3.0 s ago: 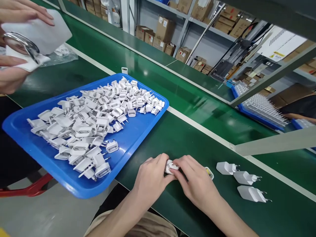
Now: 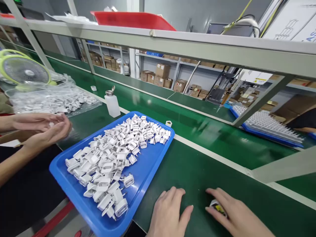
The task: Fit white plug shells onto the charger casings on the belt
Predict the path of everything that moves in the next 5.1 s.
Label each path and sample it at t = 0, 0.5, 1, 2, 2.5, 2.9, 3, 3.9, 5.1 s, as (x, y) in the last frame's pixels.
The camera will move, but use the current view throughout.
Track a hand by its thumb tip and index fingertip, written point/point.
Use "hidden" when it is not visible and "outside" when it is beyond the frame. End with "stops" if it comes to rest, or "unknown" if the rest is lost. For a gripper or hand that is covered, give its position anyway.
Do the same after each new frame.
white charger casing: (217, 208) hidden hidden (189, 208) stops
white charger casing: (169, 124) (169, 124) (177, 132) (170, 181) (181, 181) (181, 183) (181, 184) (178, 182) (259, 201)
white plug shell: hidden hidden hidden (183, 161) (188, 174) (184, 179) (184, 180) (185, 182) (269, 201)
small circuit board with yellow transformer: (218, 208) hidden hidden (189, 207) stops
right hand: (207, 202)/(201, 189) (181, 134)/(179, 133) (180, 136)/(179, 134) (182, 162)/(188, 163) (191, 175)/(187, 176) (184, 179)/(183, 182) (184, 179)/(183, 182) (182, 180)/(182, 180) (266, 186)/(282, 197)

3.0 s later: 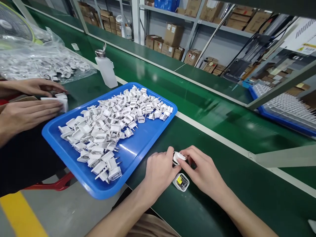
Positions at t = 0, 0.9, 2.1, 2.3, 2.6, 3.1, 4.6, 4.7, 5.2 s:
white charger casing: (181, 182) (181, 182) (181, 182) (180, 178) (179, 178) (176, 177) (258, 178) (228, 180) (223, 183)
white charger casing: (176, 160) (175, 159) (258, 182) outside stops
white plug shell: (180, 157) (181, 159) (269, 184) outside stops
white plug shell: hidden hidden hidden hidden hidden (129, 134) (199, 174) stops
small circuit board with yellow transformer: (182, 182) (182, 182) (182, 182) (180, 178) (179, 178) (175, 175) hidden hidden hidden
left hand: (175, 159)/(171, 158) (174, 160)/(170, 161) (186, 189)/(186, 163) (180, 180)/(184, 169) (176, 183)/(177, 171) (178, 185)/(179, 165) (182, 172)/(180, 171) (182, 174)/(180, 175) (181, 173)/(179, 180)
right hand: (179, 156)/(178, 159) (178, 157)/(177, 157) (274, 171)/(289, 184) outside (209, 143)/(214, 154) (124, 137)/(124, 130) (250, 172)/(243, 166) (239, 178)/(233, 177) (233, 182)/(229, 183)

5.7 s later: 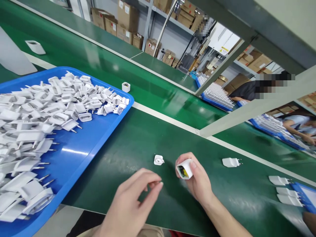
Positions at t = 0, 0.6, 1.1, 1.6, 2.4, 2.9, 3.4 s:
white charger casing: (185, 169) (185, 180) (184, 184) (182, 191) (184, 196) (192, 184) (200, 184)
small circuit board with yellow transformer: (183, 172) (180, 183) (179, 189) (178, 197) (181, 204) (191, 190) (198, 191)
left hand: (157, 182)/(159, 186) (174, 200)/(182, 190) (174, 216)/(178, 202) (176, 224)/(179, 211) (161, 222)/(174, 207) unknown
right hand: (190, 159)/(179, 164) (190, 164)/(177, 176) (188, 166)/(177, 180) (185, 172)/(173, 184) (189, 179)/(175, 189) (197, 172)/(184, 183) (204, 168)/(191, 179)

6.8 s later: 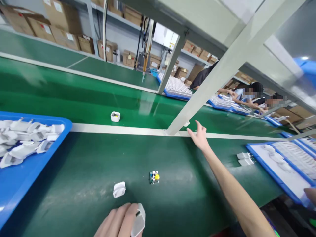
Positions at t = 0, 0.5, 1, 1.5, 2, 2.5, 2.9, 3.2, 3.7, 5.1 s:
white charger casing: (155, 201) (145, 209) stops
white plug shell: (119, 190) (119, 190) (117, 194) (124, 172) hidden hidden hidden (86, 176) (79, 230) (82, 235)
white charger casing: (187, 123) (188, 127) (117, 175) (111, 182) (114, 186) (87, 216) (68, 236) (83, 229) (91, 230) outside
white charger casing: (115, 117) (115, 117) (115, 117) (115, 117) (151, 119) (127, 122) (102, 124) (101, 181) (104, 179) (104, 179)
white charger casing: hidden outside outside outside outside (37, 111) (74, 131) (79, 189) stops
right hand: (187, 127)/(192, 123) (190, 123)/(193, 125) (122, 177)/(120, 166) (124, 179)/(113, 173) (141, 118)/(147, 114) (51, 114)/(53, 105) (80, 136)/(79, 129) (78, 195)/(69, 178) outside/(67, 232) (97, 223)/outside

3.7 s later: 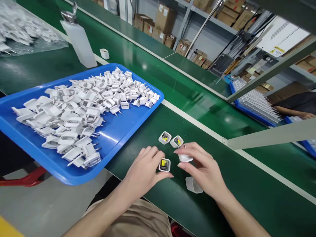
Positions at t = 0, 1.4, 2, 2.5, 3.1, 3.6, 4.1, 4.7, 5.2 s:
white plug shell: (185, 157) (166, 163) (230, 155) hidden hidden (257, 192) stops
white charger casing: (164, 165) (163, 165) (222, 155) hidden hidden (248, 189) stops
white charger casing: (165, 138) (165, 138) (165, 138) (165, 140) (150, 156) (147, 159) (152, 158) (151, 157) (156, 149)
white plug shell: hidden hidden hidden hidden (124, 104) (149, 151) (150, 153) (152, 155) (164, 147)
left hand: (170, 173)/(161, 165) (163, 165)/(166, 161) (164, 168)/(166, 160) (163, 148)/(169, 141) (150, 162)/(152, 149) (148, 161)/(145, 158) (156, 157)/(150, 157) (155, 157)/(148, 160) (162, 166)/(150, 141)
right hand: (179, 162)/(175, 153) (174, 164)/(166, 167) (227, 154)/(227, 158) (193, 147)/(190, 137) (124, 109)/(124, 102) (153, 153)/(152, 154) (151, 155)/(149, 153) (156, 155)/(156, 163) (166, 145)/(167, 147)

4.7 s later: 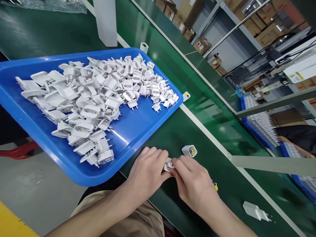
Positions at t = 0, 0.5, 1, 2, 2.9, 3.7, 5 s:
white charger casing: (167, 165) (178, 160) (239, 183) hidden hidden hidden hidden
white plug shell: (170, 164) (188, 160) (248, 186) hidden hidden hidden hidden
white charger casing: (186, 96) (186, 96) (186, 96) (181, 129) (177, 161) (171, 165) hidden
white plug shell: hidden hidden hidden hidden (195, 158) (175, 162) hidden
left hand: (169, 164)/(164, 168) (176, 175)/(167, 146) (174, 166)/(168, 156) (170, 164)/(169, 154) (169, 158)/(172, 154) (168, 162)/(172, 162) (182, 164)/(184, 146)
right hand: (176, 165)/(174, 174) (192, 159)/(190, 161) (247, 182)/(249, 188) (177, 127)/(177, 124) (193, 159)/(188, 153) (179, 163)/(172, 161) unknown

